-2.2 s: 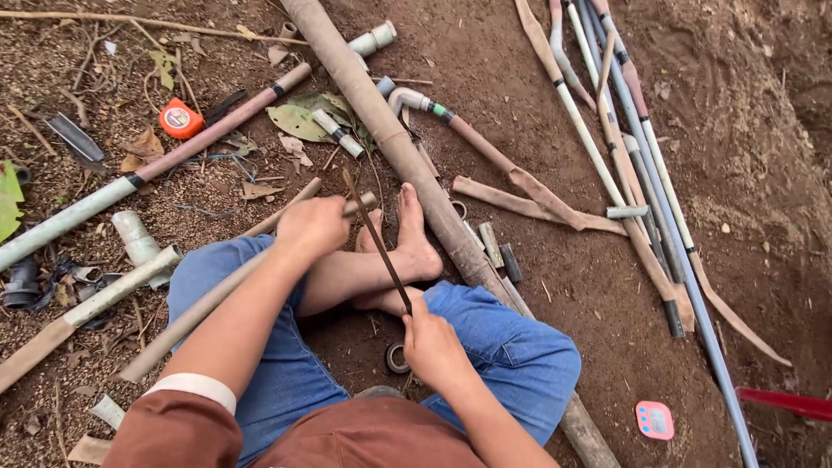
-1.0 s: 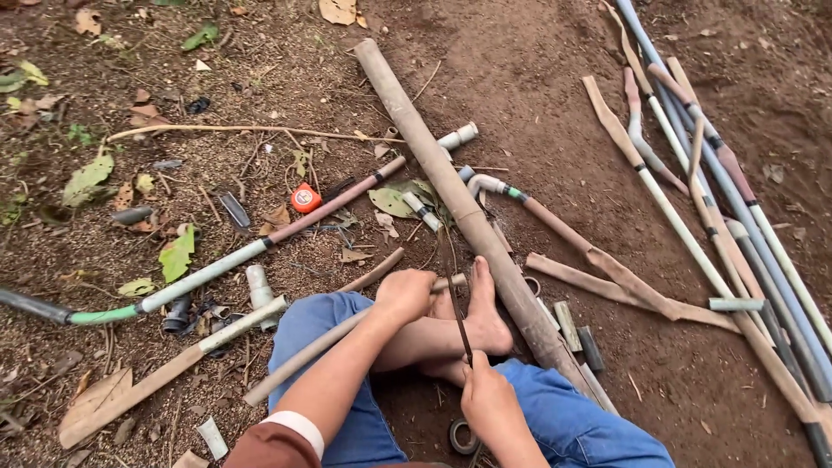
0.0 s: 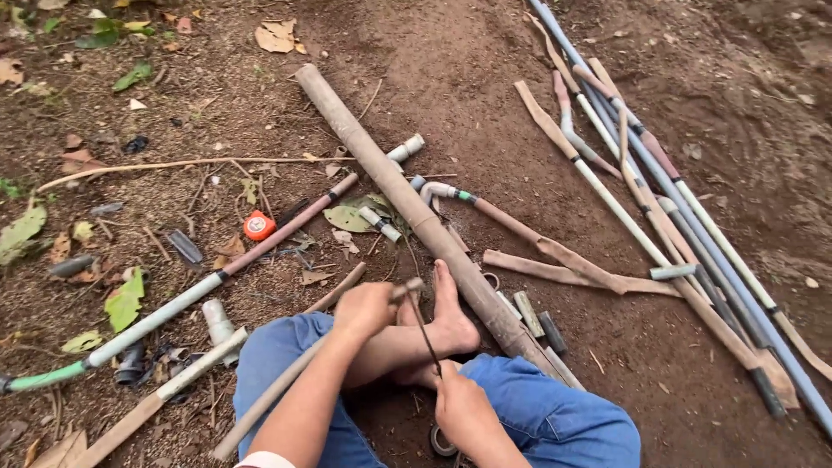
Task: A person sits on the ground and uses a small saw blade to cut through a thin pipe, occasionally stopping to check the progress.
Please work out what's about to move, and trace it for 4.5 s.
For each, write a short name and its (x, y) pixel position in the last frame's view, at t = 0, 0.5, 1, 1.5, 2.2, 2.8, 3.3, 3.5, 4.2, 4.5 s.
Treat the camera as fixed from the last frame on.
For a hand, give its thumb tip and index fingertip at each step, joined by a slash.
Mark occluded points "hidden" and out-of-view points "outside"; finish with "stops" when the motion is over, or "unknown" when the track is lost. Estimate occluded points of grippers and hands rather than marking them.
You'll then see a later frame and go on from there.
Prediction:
thin curved gray-brown pipe: (309, 355) (376, 283) (321, 381) (325, 356) (337, 385) (352, 385) (372, 370) (385, 333) (380, 336) (381, 327)
small saw blade with black handle: (424, 329) (423, 352) (429, 333) (432, 326) (457, 341) (478, 340) (501, 328) (501, 320) (470, 312) (472, 318)
left hand: (389, 309)/(388, 309) (375, 299)/(375, 298) (413, 339)/(403, 338) (406, 321)/(397, 319) (417, 354)/(407, 332) (418, 367)/(409, 356) (438, 356)/(433, 344) (439, 333)/(435, 324) (451, 323)/(442, 321) (449, 320)/(439, 319)
right hand: (440, 388)/(440, 373) (438, 394)/(437, 380) (442, 390)/(442, 381) (443, 386)/(442, 368) (470, 397)/(472, 383) (491, 400)/(493, 379) (511, 393)/(516, 366) (508, 375)/(515, 348) (484, 352)/(484, 324) (483, 370)/(484, 336)

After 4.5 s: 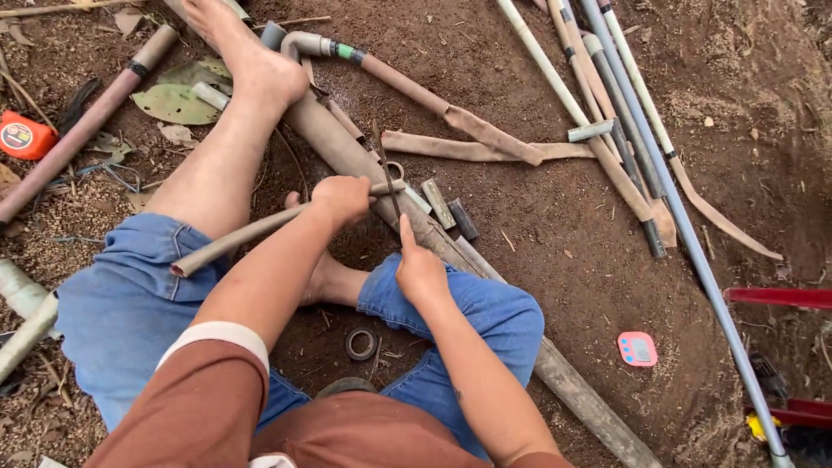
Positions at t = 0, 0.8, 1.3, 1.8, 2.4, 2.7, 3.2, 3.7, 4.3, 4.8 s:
small saw blade with black handle: (394, 198) (391, 209) (388, 201) (388, 196) (387, 193) (394, 215) (389, 191) (396, 212) stops
left hand: (368, 198)/(356, 197) (354, 194)/(348, 196) stops
right hand: (409, 252)/(408, 216) (410, 276)/(410, 240) (406, 262)/(407, 228) (408, 254)/(408, 222) (406, 247)/(406, 216) (413, 277)/(412, 241) (405, 248)/(406, 215) (413, 270)/(412, 235) (416, 279)/(413, 243) (416, 275)/(416, 241)

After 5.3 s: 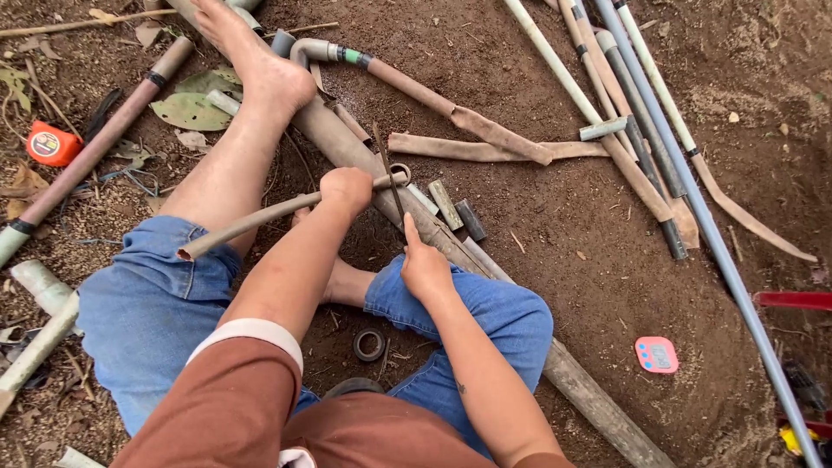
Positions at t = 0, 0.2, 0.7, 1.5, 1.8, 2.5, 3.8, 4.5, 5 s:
thin curved gray-brown pipe: (291, 205) (291, 203) (290, 204) (285, 203) (277, 198) (279, 201) (267, 182) (267, 176) (268, 174)
small saw blade with black handle: (395, 192) (399, 204) (393, 189) (399, 204) (396, 204) (395, 202) (386, 179) (385, 182) (395, 206)
left hand: (356, 184)/(355, 194) (358, 184)/(357, 194) (356, 185)/(354, 194) (354, 182)/(348, 189) (365, 180)/(349, 175) (373, 180)/(356, 185) stops
right hand: (413, 248)/(413, 215) (415, 268)/(420, 234) (408, 240)/(414, 233) (410, 241)/(413, 241) (407, 233)/(410, 232) (416, 240)/(400, 259) (403, 211)/(393, 234) (405, 213)/(395, 238) (411, 242)/(402, 266)

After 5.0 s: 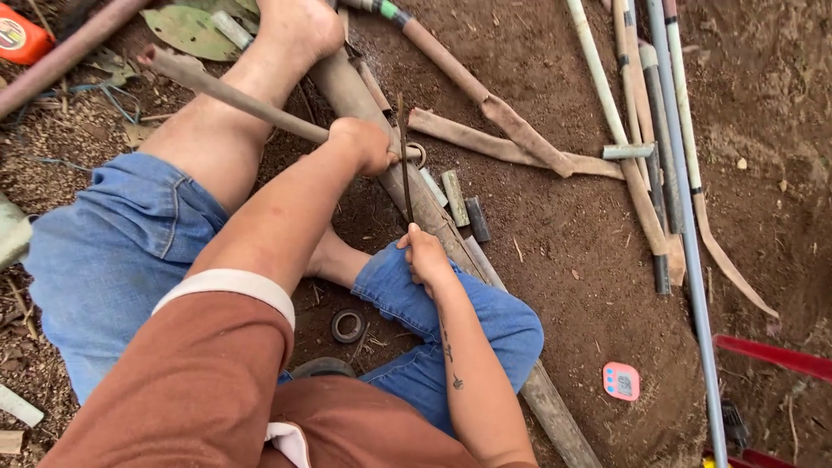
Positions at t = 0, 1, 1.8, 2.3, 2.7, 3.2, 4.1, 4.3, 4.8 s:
thin curved gray-brown pipe: (277, 117) (285, 116) (287, 128) (281, 113) (277, 115) (298, 138) (321, 144) (321, 151) (311, 149)
small saw blade with black handle: (406, 182) (405, 161) (411, 182) (408, 180) (411, 174) (413, 176) (449, 206) (451, 199) (440, 195)
left hand: (390, 156)/(367, 154) (392, 163)/(369, 159) (394, 163)/(376, 160) (393, 160)/(371, 156) (391, 156)/(369, 152) (384, 159)/(368, 149) (369, 166)/(353, 151) (366, 167)/(357, 146) (357, 161)/(352, 140)
right hand: (414, 223)/(399, 245) (415, 204)/(398, 226) (421, 232)/(404, 253) (419, 224)/(401, 247) (426, 218)/(407, 240) (424, 221)/(414, 230) (447, 273)/(447, 261) (447, 270)/(447, 259) (449, 266)/(452, 253)

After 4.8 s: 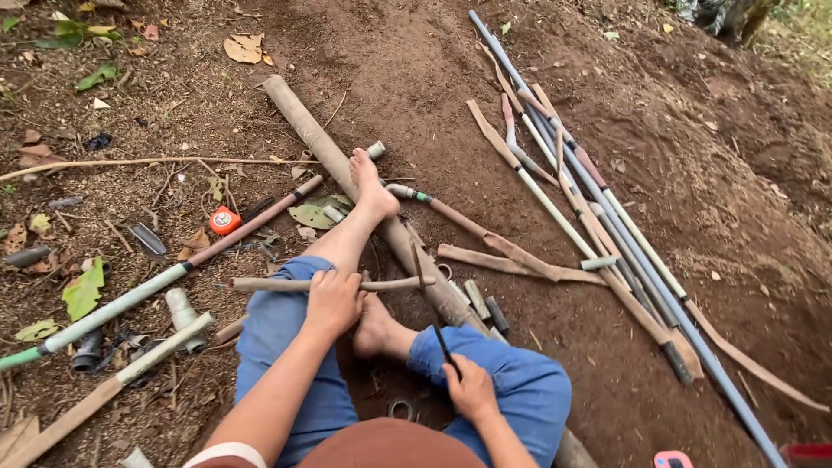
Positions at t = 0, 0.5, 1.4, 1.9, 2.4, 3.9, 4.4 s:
thin curved gray-brown pipe: (333, 286) (341, 290) (330, 311) (371, 289) (385, 290) (346, 294) (356, 288)
small saw blade with black handle: (433, 319) (443, 314) (433, 319) (450, 320) (452, 349) (477, 348) (455, 313)
left hand: (363, 291)/(358, 277) (370, 291)/(363, 285) (361, 312)/(355, 302) (393, 298)/(390, 287) (511, 355)/(511, 349) (410, 305)/(388, 314) (422, 297)/(397, 304)
right hand: (448, 369)/(448, 359) (453, 377)/(453, 362) (456, 373)/(456, 358) (474, 371)/(484, 355) (570, 355)/(572, 361) (457, 379)/(450, 378) (461, 352)/(461, 346)

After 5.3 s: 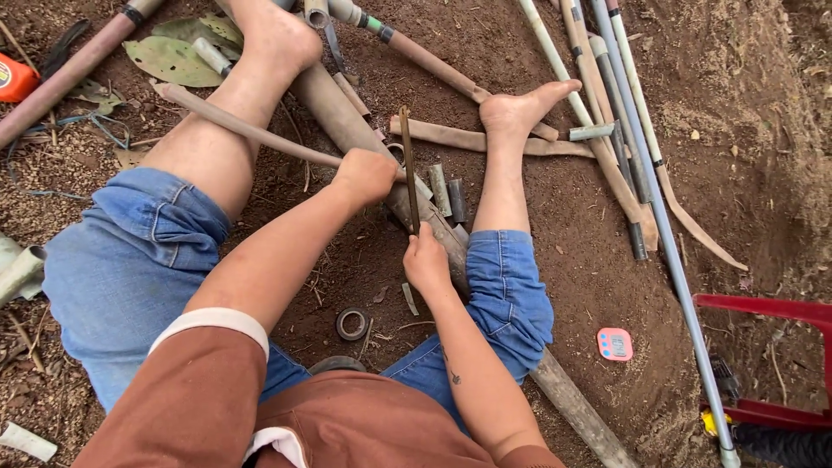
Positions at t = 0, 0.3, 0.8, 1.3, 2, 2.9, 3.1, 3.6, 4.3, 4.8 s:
thin curved gray-brown pipe: (281, 144) (277, 148) (277, 155) (278, 159) (279, 160) (280, 158) (277, 156) (279, 159) stops
right hand: (418, 238)/(417, 232) (416, 237)/(416, 234) (416, 233)/(413, 231) (416, 239)/(412, 234) (416, 241)/(413, 240) (414, 244)/(410, 242) (415, 236)/(410, 235) (418, 244)/(415, 243) (413, 222)/(410, 217) (413, 225)/(411, 222)

